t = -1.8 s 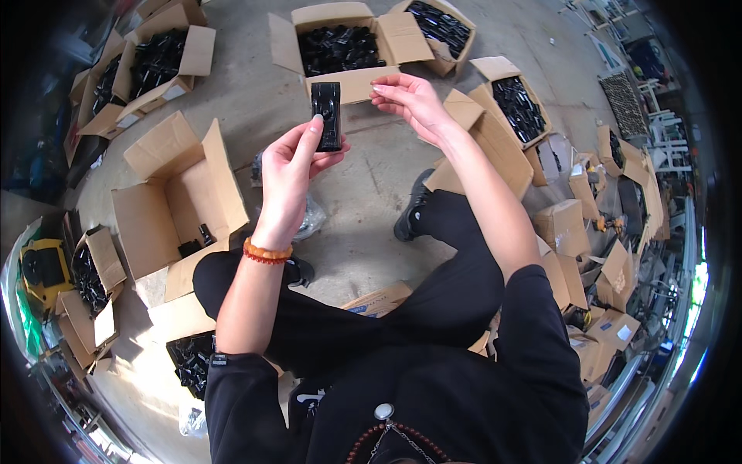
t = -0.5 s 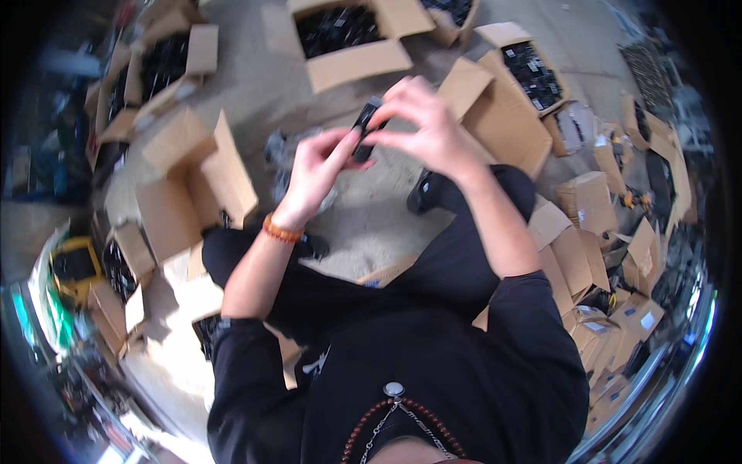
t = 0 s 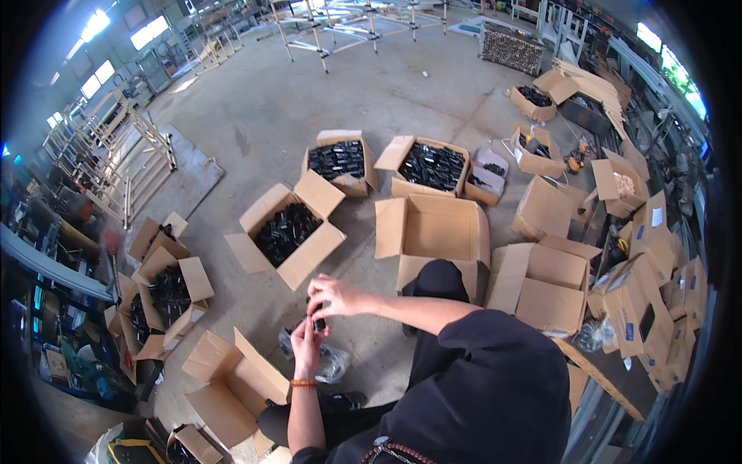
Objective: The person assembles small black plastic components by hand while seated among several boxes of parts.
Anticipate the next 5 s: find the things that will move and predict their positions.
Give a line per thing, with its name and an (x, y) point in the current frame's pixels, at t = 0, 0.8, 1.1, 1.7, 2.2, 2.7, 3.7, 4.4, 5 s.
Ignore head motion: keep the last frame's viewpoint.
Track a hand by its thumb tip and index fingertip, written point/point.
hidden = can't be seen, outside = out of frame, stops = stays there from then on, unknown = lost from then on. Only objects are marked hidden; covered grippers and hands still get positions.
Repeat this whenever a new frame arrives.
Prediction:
black pipe clamp joint: (317, 319) (311, 313) (311, 315) (310, 313) (309, 314) (313, 315) (301, 318) (331, 366) (286, 403)
left hand: (308, 320)/(317, 317) (307, 319)/(317, 314) (310, 321)/(320, 317) (309, 319)/(319, 315) (310, 317)/(319, 315) (313, 317)/(321, 317) (309, 317)/(315, 315) (343, 351)/(334, 346) (237, 383)/(240, 379)
right hand: (316, 320)/(315, 310) (313, 316)/(310, 304) (313, 317)/(319, 306) (314, 313)/(316, 304) (315, 312)/(319, 304) (316, 313)/(318, 304) (315, 298)/(325, 299) (367, 311)/(366, 322) (303, 257)/(305, 262)

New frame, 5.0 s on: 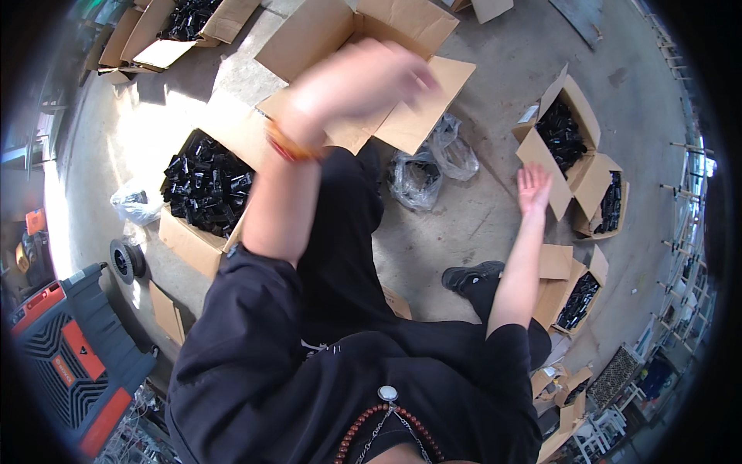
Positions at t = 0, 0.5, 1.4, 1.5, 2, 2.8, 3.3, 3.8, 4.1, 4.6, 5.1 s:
black pipe clamp joint: (371, 153) (317, 104) stops
black pipe clamp joint: hidden hidden (329, 72) (342, 63) (345, 98) (362, 126) (406, 104) (580, 255) (582, 263) (576, 257) (576, 253)
small black bolt: hidden hidden hidden hidden hidden hidden (433, 175) (456, 185) (565, 225) (593, 274) (578, 250)
left hand: (438, 106)/(430, 100) (319, 103)/(317, 95) (322, 56)/(324, 65) (327, 44)/(335, 53) (338, 87)/(348, 85) (351, 109)/(362, 115) (369, 65)/(395, 79) (567, 162)/(578, 173) (579, 201)/(588, 220) (566, 199)/(574, 215) (568, 213)/(570, 202)
right hand: (551, 176)/(539, 168) (431, 197)/(421, 199) (433, 190)/(424, 191) (435, 190)/(426, 191) (419, 181)/(419, 182) (380, 186)/(387, 181) (427, 181)/(428, 175) (461, 185)/(458, 181) (567, 234)/(564, 217) (597, 282)/(599, 251) (580, 258)/(582, 239)

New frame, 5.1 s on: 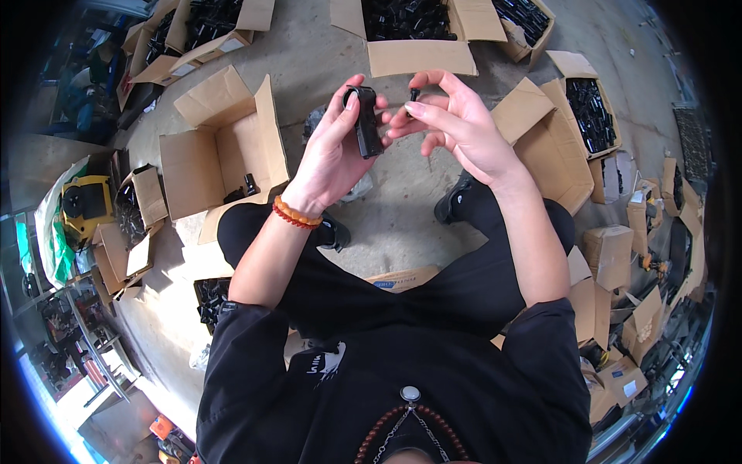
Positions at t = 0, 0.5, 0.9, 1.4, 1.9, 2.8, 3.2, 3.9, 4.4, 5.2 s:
black pipe clamp joint: (365, 121) (358, 119) (354, 118) (342, 122) (367, 105) (370, 109) (397, 115) (421, 126) (445, 130) (432, 118)
small black bolt: (413, 100) (374, 113) hidden hidden hidden (442, 100) (448, 95) (432, 112) (462, 120) hidden
left hand: (346, 96)/(362, 78) (347, 98)/(348, 80) (342, 97)/(343, 78) (329, 101)/(329, 83) (361, 109)/(348, 72) (370, 112)/(379, 101) (404, 123)/(385, 74) (421, 131)/(405, 80) (445, 136)/(430, 84) (432, 129)/(413, 74)
right hand: (417, 105)/(409, 84) (390, 123)/(377, 108) (388, 126)/(374, 115) (357, 144)/(359, 121) (382, 133)/(383, 108) (437, 110)/(431, 82) (446, 104)/(445, 90) (434, 123)/(435, 108) (466, 132)/(468, 120) (441, 140)/(446, 116)

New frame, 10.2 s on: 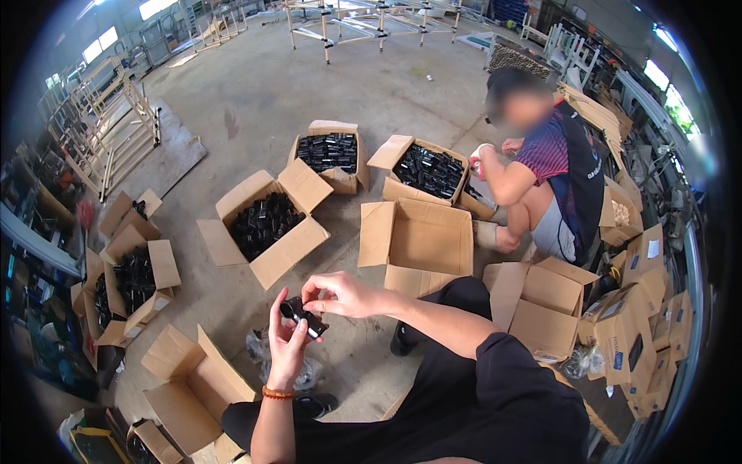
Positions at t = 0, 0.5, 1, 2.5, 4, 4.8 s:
black pipe clamp joint: (303, 317) (299, 319) (300, 319) (292, 322) (298, 301) (298, 302)
left hand: (304, 319)/(283, 289) (314, 331)/(277, 294) (319, 336)/(286, 298) (294, 330)/(269, 298) (300, 320)/(286, 297) (299, 320)/(287, 299)
right hand: (310, 310)/(307, 301) (314, 315)/(309, 307) (318, 317)/(314, 308) (304, 321)/(302, 315) (305, 301)/(297, 298) (304, 301)/(296, 302)

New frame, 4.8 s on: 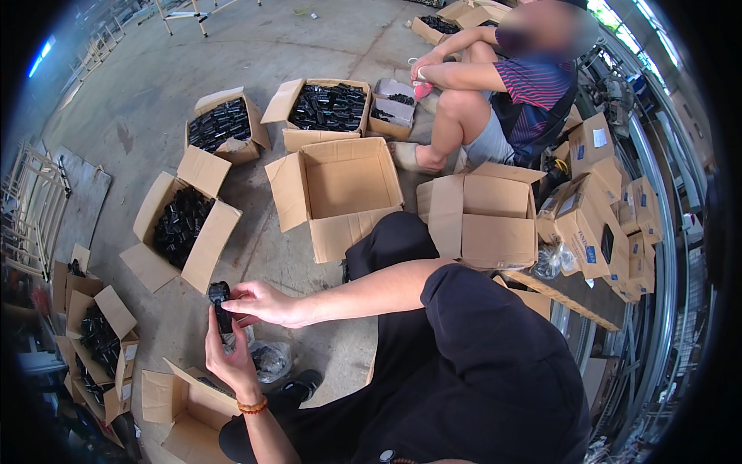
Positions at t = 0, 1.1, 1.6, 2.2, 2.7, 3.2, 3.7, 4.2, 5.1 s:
black pipe clamp joint: (221, 306) (224, 304) (226, 301) (232, 308) (179, 333) (158, 400) (156, 403) (159, 394) (164, 386)
small black bolt: hidden hidden hidden hidden hidden hidden (160, 406) (162, 396) (168, 388)
left hand: (230, 325)/(209, 309) (241, 323)/(211, 304) (238, 326)/(215, 304) (229, 317)/(234, 300) (173, 344)/(184, 325) (157, 408)/(154, 393) (163, 405)/(157, 396) (167, 396)/(160, 386) (172, 388)/(166, 379)
right hand: (226, 303)/(222, 306) (231, 296)/(226, 298) (232, 296)/(229, 300) (233, 304)/(233, 307) (230, 283)/(241, 293) (244, 321)/(242, 320) (252, 324)/(250, 323) (254, 327)/(247, 325) (249, 324)/(245, 326)

